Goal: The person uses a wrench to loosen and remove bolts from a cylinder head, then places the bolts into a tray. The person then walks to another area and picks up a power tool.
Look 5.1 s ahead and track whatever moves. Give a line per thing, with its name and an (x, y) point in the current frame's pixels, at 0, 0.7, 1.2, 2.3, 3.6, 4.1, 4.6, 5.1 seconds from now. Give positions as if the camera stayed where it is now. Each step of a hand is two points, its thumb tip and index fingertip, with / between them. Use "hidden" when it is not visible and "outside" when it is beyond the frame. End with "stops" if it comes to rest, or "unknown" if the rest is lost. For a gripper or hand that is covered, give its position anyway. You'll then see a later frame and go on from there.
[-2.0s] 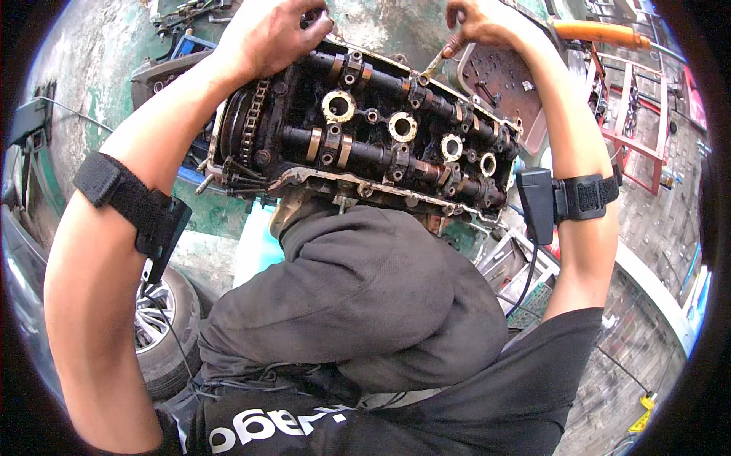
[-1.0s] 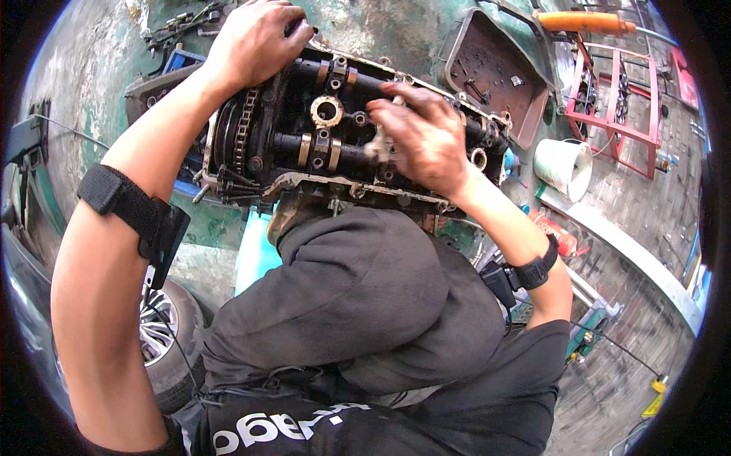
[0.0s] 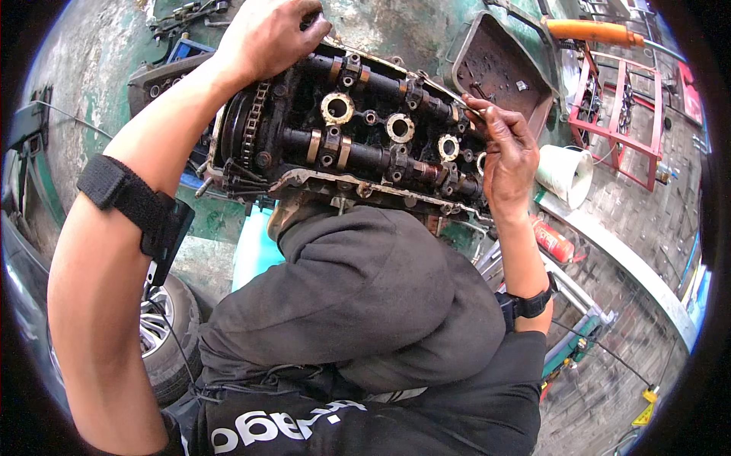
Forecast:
metal combination wrench: (461, 105) (450, 124) (452, 120) (461, 112) (384, 33) (447, 117) (440, 55) (413, 118)
right hand: (493, 113)/(485, 112) (460, 147)/(455, 134) (467, 137)/(461, 128) (475, 120)/(473, 135) (374, 27)/(372, 10) (468, 145)/(468, 134) (459, 23)/(461, 18) (410, 148)/(401, 135)

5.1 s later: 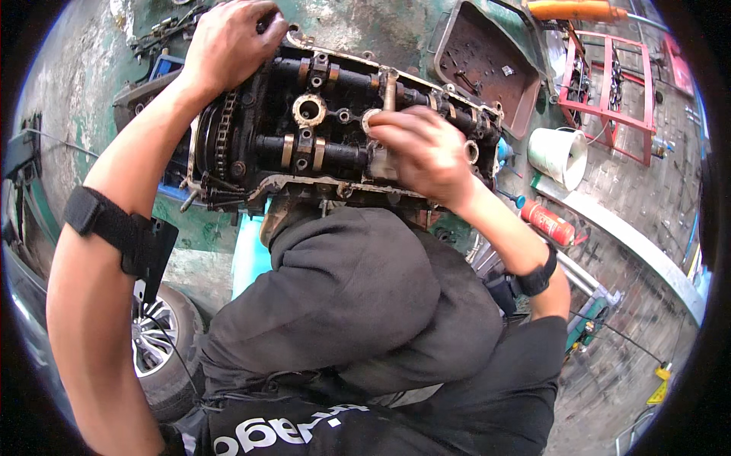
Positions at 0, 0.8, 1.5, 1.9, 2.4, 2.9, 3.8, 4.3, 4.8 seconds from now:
metal combination wrench: (388, 112) (382, 41) (436, 53) (380, 116) (404, 45) (443, 97) (433, 117) (418, 45) (447, 105)
left hand: (279, 19)/(268, 10) (279, 19)/(269, 10) (283, 18)/(274, 8) (283, 20)/(273, 12) (283, 19)/(274, 6) (286, 22)/(270, 22) stops
right hand: (388, 143)/(376, 131) (362, 4)/outside (456, 35)/(452, 30) (380, 142)/(373, 131) (406, 12)/(402, 13) (469, 107)/(459, 101) (441, 138)/(436, 122) (427, 9)/(420, 7) (469, 123)/(463, 116)

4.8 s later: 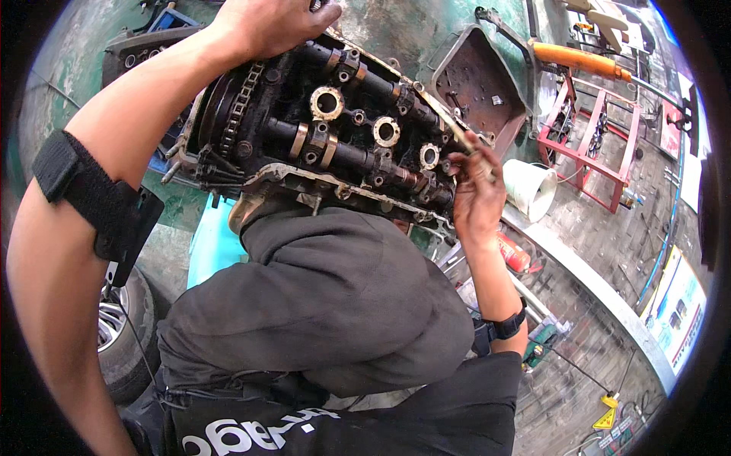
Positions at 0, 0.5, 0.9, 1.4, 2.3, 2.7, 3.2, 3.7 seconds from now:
metal combination wrench: (456, 129) (382, 90) (461, 97) (419, 139) (371, 56) (444, 143) (459, 135) hidden
left hand: (333, 8)/(308, 4) (329, 8)/(304, 4) (330, 6)/(309, 1) (330, 4)/(308, 2) (330, 6)/(308, 0) (330, 7)/(310, 1) (406, 80)/(414, 57) (454, 114)/(437, 81)
right hand: (473, 150)/(467, 142) (372, 95)/(383, 86) (473, 83)/(464, 84) (409, 132)/(415, 117) (389, 53)/(396, 51) (428, 137)/(427, 120) (468, 137)/(449, 115) (574, 194)/(565, 162)

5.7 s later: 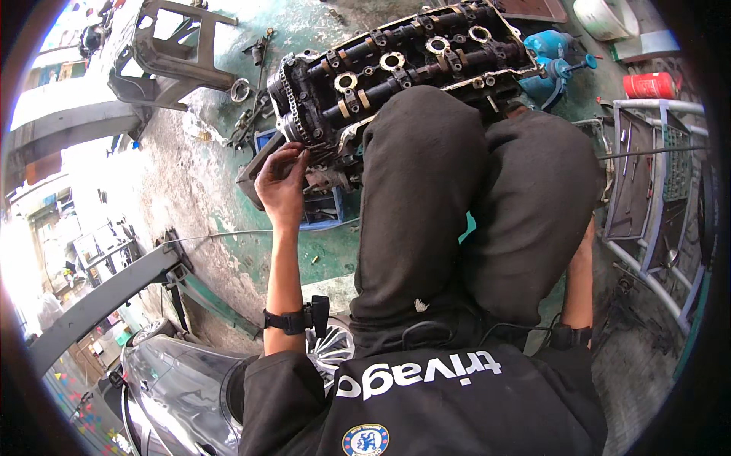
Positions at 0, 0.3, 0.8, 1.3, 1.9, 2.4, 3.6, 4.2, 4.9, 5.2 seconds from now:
metal combination wrench: hidden (605, 195) (539, 41) (456, 22) (452, 24) (448, 17) (449, 10) (441, 5) stops
left hand: (306, 155)/(299, 151) (280, 128)/(277, 125) (376, 11)/(364, 14) (385, 19)/(373, 27) (384, 20)/(369, 21) (384, 19)/(373, 22) (418, 21)/(389, 24) (415, 21)/(388, 24) (420, 18)/(390, 21) (412, 25)/(388, 21)
right hand: (583, 199)/(572, 191) (598, 185)/(589, 174) (544, 41)/(541, 49) (450, 20)/(452, 20) (450, 21)/(457, 24) (445, 16)/(445, 11) (438, 16)/(444, 12) (429, 2)/outside outside outside

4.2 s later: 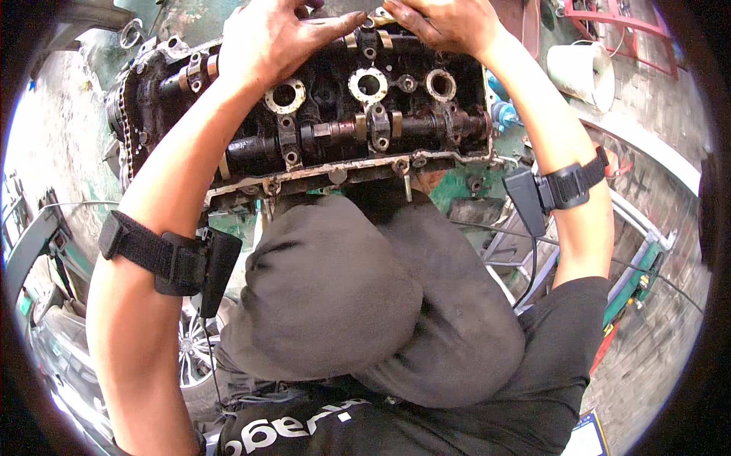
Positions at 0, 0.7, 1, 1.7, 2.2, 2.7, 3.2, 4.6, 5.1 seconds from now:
metal combination wrench: (411, 16) outside (403, 10) (385, 59) (447, 54) (432, 71) (434, 28) (437, 29) (429, 3)
left hand: (356, 27)/(315, 11) (366, 27)/(319, 8) (349, 28)/(318, 5) (340, 31)/(356, 7) (363, 8)/(368, 1) (370, 22)/(353, 13) (364, 20)/(347, 15) (282, 47)/(276, 22) (292, 57)/(287, 28)
right hand: (396, 5)/(423, 9) outside outside (372, 116)/(325, 82) (455, 91)/(444, 74) (461, 94)/(454, 73) (472, 34)/(471, 38) (453, 25)/(453, 29) outside

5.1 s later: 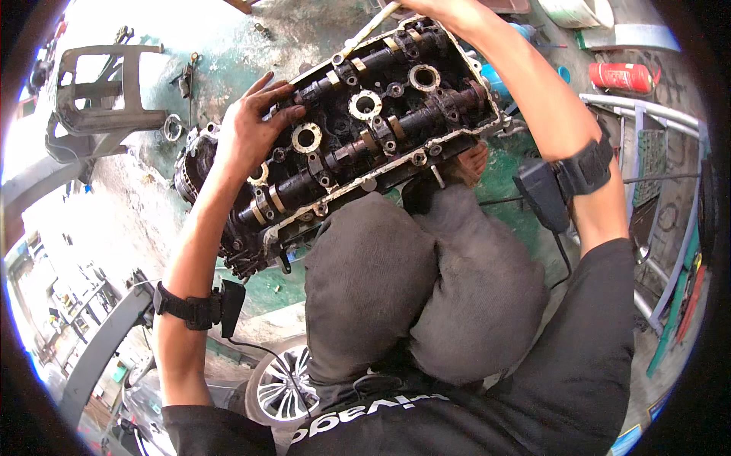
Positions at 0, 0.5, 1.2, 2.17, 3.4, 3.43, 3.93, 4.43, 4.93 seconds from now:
metal combination wrench: (382, 16) (387, 25) (395, 40) (398, 23) (402, 58) (402, 58) (388, 33) (299, 49) (296, 64)
left hand: (301, 108)/(289, 88) (263, 69)/(264, 81) (255, 91)/(246, 100) (256, 92)/(253, 94) (260, 89)/(250, 89) (260, 89)/(250, 88) (255, 88)/(250, 89) (256, 90)/(249, 90) (253, 90)/(248, 95)
right hand: outside (279, 1)/outside (431, 15)/(429, 16) (454, 10)/(450, 24) outside outside (373, 46)/(387, 17) (333, 59)/(326, 43) (321, 72)/(328, 53)

